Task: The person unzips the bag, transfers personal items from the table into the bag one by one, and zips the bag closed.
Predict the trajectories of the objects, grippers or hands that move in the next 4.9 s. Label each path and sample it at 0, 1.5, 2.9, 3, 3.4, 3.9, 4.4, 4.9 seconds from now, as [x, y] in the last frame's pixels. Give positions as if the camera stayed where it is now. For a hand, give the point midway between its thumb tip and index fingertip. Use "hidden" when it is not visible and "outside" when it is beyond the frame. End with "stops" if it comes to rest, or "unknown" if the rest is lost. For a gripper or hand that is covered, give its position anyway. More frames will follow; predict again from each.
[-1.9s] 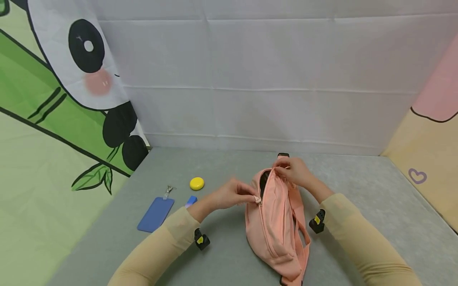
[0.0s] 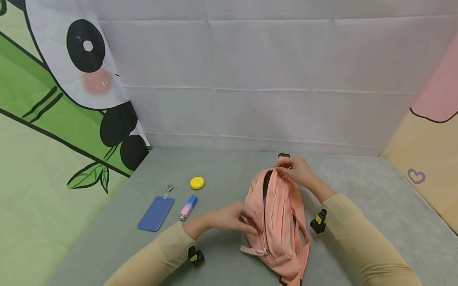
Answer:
pink waist bag: [277, 219] [268, 234] [272, 228] [272, 228] [274, 225] [273, 223] [272, 227] [272, 230]
left hand: [252, 231] [244, 205] [241, 204] [242, 205] [244, 206] [231, 196] [233, 201] [236, 197]
right hand: [270, 169] [255, 183] [265, 203] [266, 203] [267, 200] [280, 190] [277, 192] [270, 192]

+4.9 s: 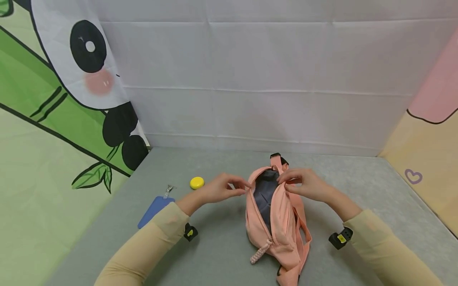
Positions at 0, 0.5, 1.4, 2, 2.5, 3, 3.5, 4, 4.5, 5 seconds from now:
round yellow case: [197, 183] [197, 183] [197, 183] [199, 182] [207, 178] [227, 174] [247, 177] [262, 178] [263, 189] [262, 193]
left hand: [241, 190] [220, 183] [197, 181] [196, 183] [205, 179] [223, 176] [242, 179] [257, 179] [259, 190] [257, 194]

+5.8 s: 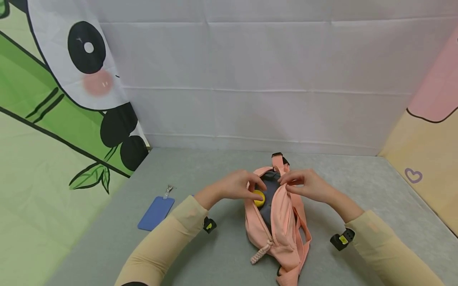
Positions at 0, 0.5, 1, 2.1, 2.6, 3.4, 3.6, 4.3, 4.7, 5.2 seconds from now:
pink and blue lighter: [188, 208] [188, 208] [188, 208] [186, 208] [190, 207] [198, 203] [206, 198] [249, 183] [261, 180] [265, 189]
left hand: [258, 196] [245, 190] [211, 193] [183, 206] [186, 207] [194, 203] [202, 198] [240, 180] [253, 178] [258, 182]

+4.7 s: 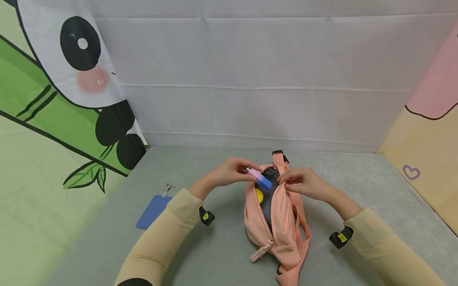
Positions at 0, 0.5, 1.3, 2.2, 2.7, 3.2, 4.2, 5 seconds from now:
pink waist bag: [276, 216] [276, 216] [275, 218] [272, 221] [271, 224] [270, 224] [269, 224] [272, 220]
pink and blue lighter: [259, 177] [263, 186] [263, 198] stops
blue card holder with clip: [154, 212] [154, 212] [154, 212] [154, 212] [154, 212] [154, 212] [138, 218] [148, 214]
left hand: [252, 175] [257, 179] [260, 189] [225, 197] [199, 206] [172, 211] [147, 209] [152, 211]
right hand: [275, 184] [274, 184] [272, 187] [269, 189] [269, 191] [268, 191] [268, 192] [271, 188]

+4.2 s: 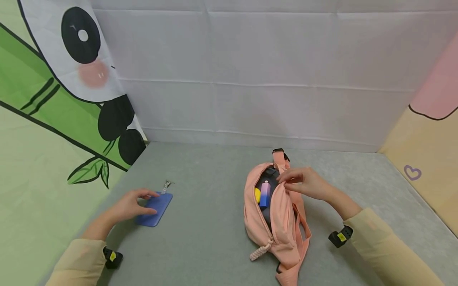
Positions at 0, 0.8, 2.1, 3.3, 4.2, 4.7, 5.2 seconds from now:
pink waist bag: [276, 214] [279, 210] [282, 204] [279, 210] stops
blue card holder with clip: [155, 210] [160, 208] [176, 204] [208, 184] [242, 172] [257, 171] [268, 178]
left hand: [153, 204] [158, 206] [169, 198] [200, 178] [232, 167] [247, 167] [259, 173]

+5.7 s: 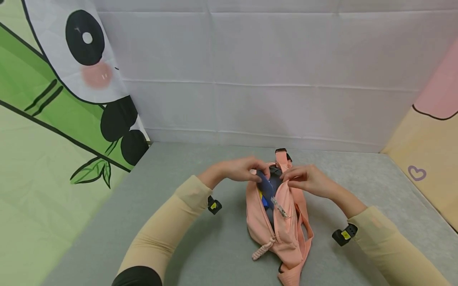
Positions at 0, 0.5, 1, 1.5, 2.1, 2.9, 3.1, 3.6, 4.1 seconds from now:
pink waist bag: [278, 214] [279, 215] [279, 214] [277, 217] [273, 224] [275, 223] [278, 218] [283, 210] [282, 211]
blue card holder with clip: [266, 187] [259, 185] [264, 188] [264, 191] [259, 196] [259, 193] [263, 188] [269, 179] [269, 180]
left hand: [259, 180] [252, 177] [259, 182] [258, 186] [250, 208] [257, 221] [261, 213] [268, 206] [263, 203]

